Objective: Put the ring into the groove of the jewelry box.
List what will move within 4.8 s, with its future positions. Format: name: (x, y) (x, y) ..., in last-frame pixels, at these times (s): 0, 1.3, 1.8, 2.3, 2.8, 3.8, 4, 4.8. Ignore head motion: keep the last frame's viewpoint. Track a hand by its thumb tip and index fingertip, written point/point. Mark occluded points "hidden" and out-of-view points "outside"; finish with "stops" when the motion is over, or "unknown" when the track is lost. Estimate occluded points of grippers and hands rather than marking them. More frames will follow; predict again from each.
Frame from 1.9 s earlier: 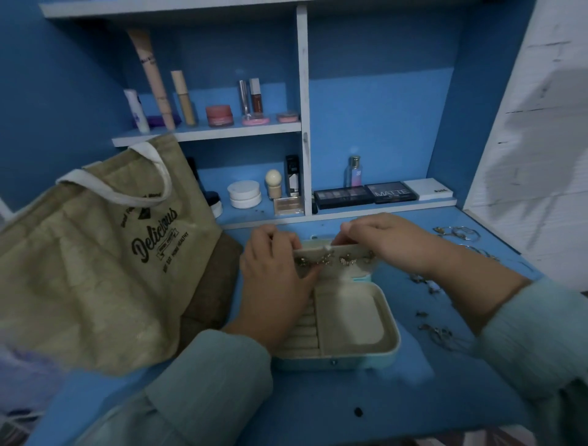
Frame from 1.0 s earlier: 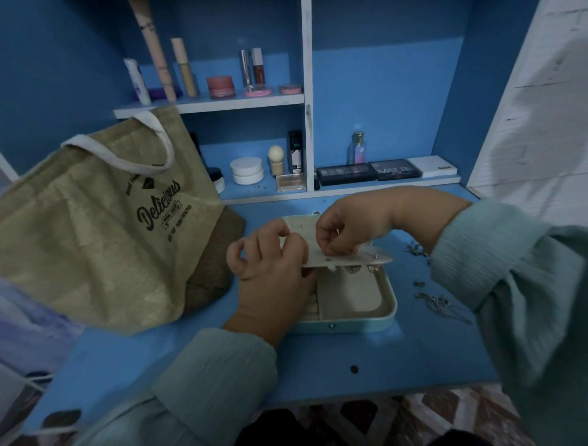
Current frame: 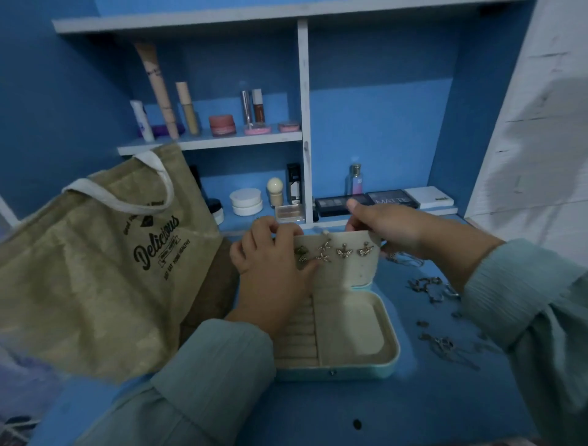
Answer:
small gold stud earring: (423, 324) (423, 324) (423, 324) (423, 324) (430, 323) (421, 311) (423, 313) (425, 299)
left hand: (318, 258)/(296, 229) (298, 252)/(290, 231) (373, 292)/(372, 278) (421, 308)/(425, 306) (428, 310)/(427, 313) (409, 290)/(407, 304) (412, 294)/(411, 307) (415, 286)/(414, 294)
right hand: (345, 198)/(347, 238) (369, 251)/(360, 249) (422, 293)/(413, 298) (476, 336)/(461, 324) (490, 330)/(476, 311) (515, 344)/(501, 334) (501, 343)/(490, 332) (492, 320)/(486, 324)

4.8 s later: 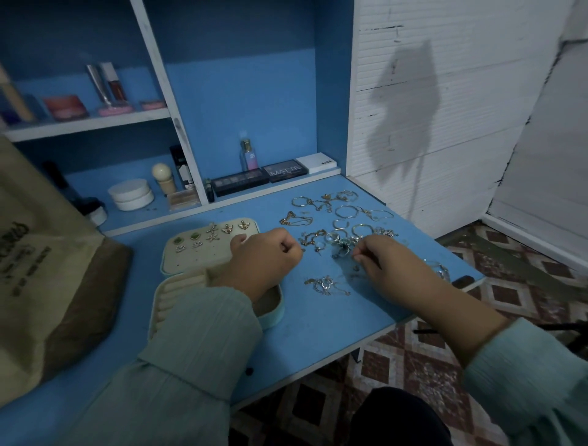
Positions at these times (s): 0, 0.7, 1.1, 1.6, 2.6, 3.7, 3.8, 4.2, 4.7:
cream earring panel of the jewelry box: (210, 245) (210, 245) (215, 242) (211, 242) (203, 228) (208, 226) stops
small gold stud earring: (302, 248) (202, 223) (193, 224) (188, 231) hidden (200, 223) (200, 222) (201, 218) hidden
left hand: (295, 239)/(297, 247) (205, 228)/(201, 237) (196, 225)/(194, 232) (188, 232)/(192, 223) (219, 224)/(221, 221) (224, 213)/(219, 213) (223, 213)/(219, 213) (221, 211)/(196, 174) (216, 216)/(216, 210)
right hand: (355, 252)/(352, 257) (254, 211)/(250, 222) (246, 207)/(241, 215) (237, 211)/(235, 219) (235, 191)/(230, 200) (237, 191)/(232, 200) (236, 191)/(231, 199) (238, 187)/(233, 196) (237, 183)/(232, 191)

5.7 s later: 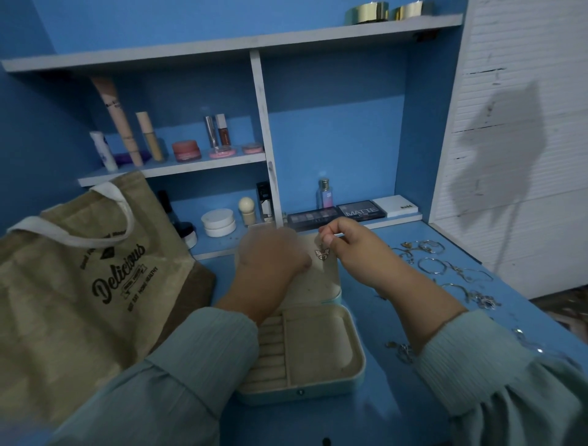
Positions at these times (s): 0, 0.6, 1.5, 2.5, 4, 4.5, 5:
left hand: (299, 267)/(300, 263) (296, 264)/(298, 266) (293, 257)/(305, 254) (301, 256)/(312, 251) (303, 261)/(303, 255) stops

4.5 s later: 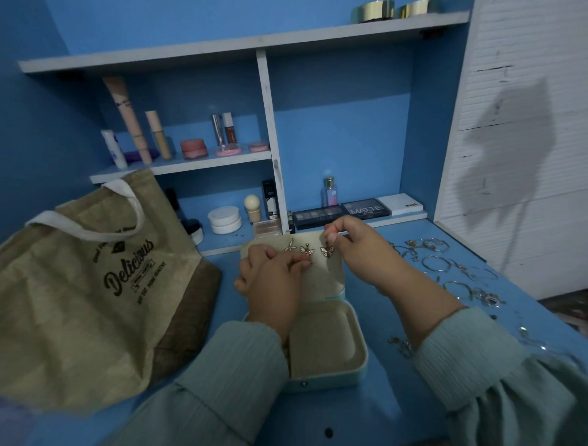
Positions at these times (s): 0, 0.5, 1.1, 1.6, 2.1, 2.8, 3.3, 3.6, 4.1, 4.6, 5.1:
cream earring panel of the jewelry box: (296, 268) (296, 267) (296, 267) (297, 267) (301, 284) (303, 308) stops
left hand: (307, 256)/(309, 254) (305, 255)/(306, 252) (309, 255)/(303, 253) (309, 252)/(287, 218) (307, 283)/(290, 276) (300, 298)/(287, 299) stops
right hand: (329, 229)/(324, 236) (328, 230)/(325, 236) (328, 229)/(324, 236) (329, 226)/(325, 233) (321, 248)/(318, 256) (313, 293)/(309, 294) (313, 294)/(308, 296) (313, 294)/(306, 297) (311, 300)/(308, 303) stops

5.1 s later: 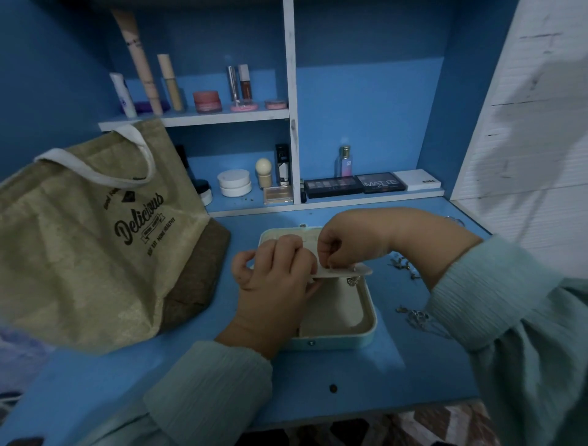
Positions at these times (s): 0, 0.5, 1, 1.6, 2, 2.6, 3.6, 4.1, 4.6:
cream earring panel of the jewelry box: (317, 271) (312, 239) (307, 232) (311, 246) (311, 253) (312, 244) (308, 236) (308, 246) (301, 245)
small gold stud earring: hidden hidden (302, 225) (304, 242) (304, 242) (304, 243) (303, 237) stops
left hand: (313, 262)/(300, 262) (321, 232)/(301, 213) (324, 225)/(298, 194) (321, 241)/(299, 220) (317, 245)/(295, 230) (322, 237)/(294, 215) (304, 212)/(301, 195) (290, 229)/(297, 213) (348, 247)/(352, 238)
right hand: (325, 261)/(322, 269) (345, 196)/(339, 222) (341, 215)/(335, 208) (318, 223)/(310, 235) (307, 247)/(303, 248) (313, 227)/(303, 237) (344, 216)/(336, 214) (343, 233)/(338, 229) (401, 253)/(393, 258)

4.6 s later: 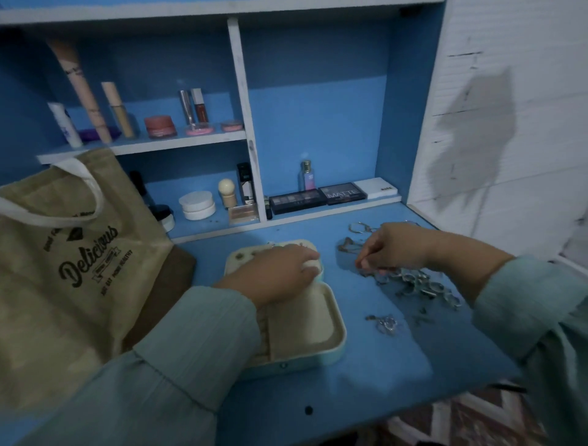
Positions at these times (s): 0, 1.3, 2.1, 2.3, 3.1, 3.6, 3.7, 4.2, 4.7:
left hand: (315, 262)/(319, 252) (379, 313)/(380, 315) (382, 296)/(382, 300) (381, 302)/(380, 305) (379, 304)/(378, 308) (384, 303)/(382, 305) (388, 299)/(385, 301) (414, 298)/(408, 302) (408, 299)/(407, 301)
right hand: (366, 263)/(359, 268) (433, 298)/(420, 291) (418, 310)/(408, 308) (405, 322)/(400, 315) (433, 319)/(405, 317) (448, 315)/(423, 307) (454, 325)/(436, 317) (469, 314)/(450, 305) (459, 309)/(451, 309)

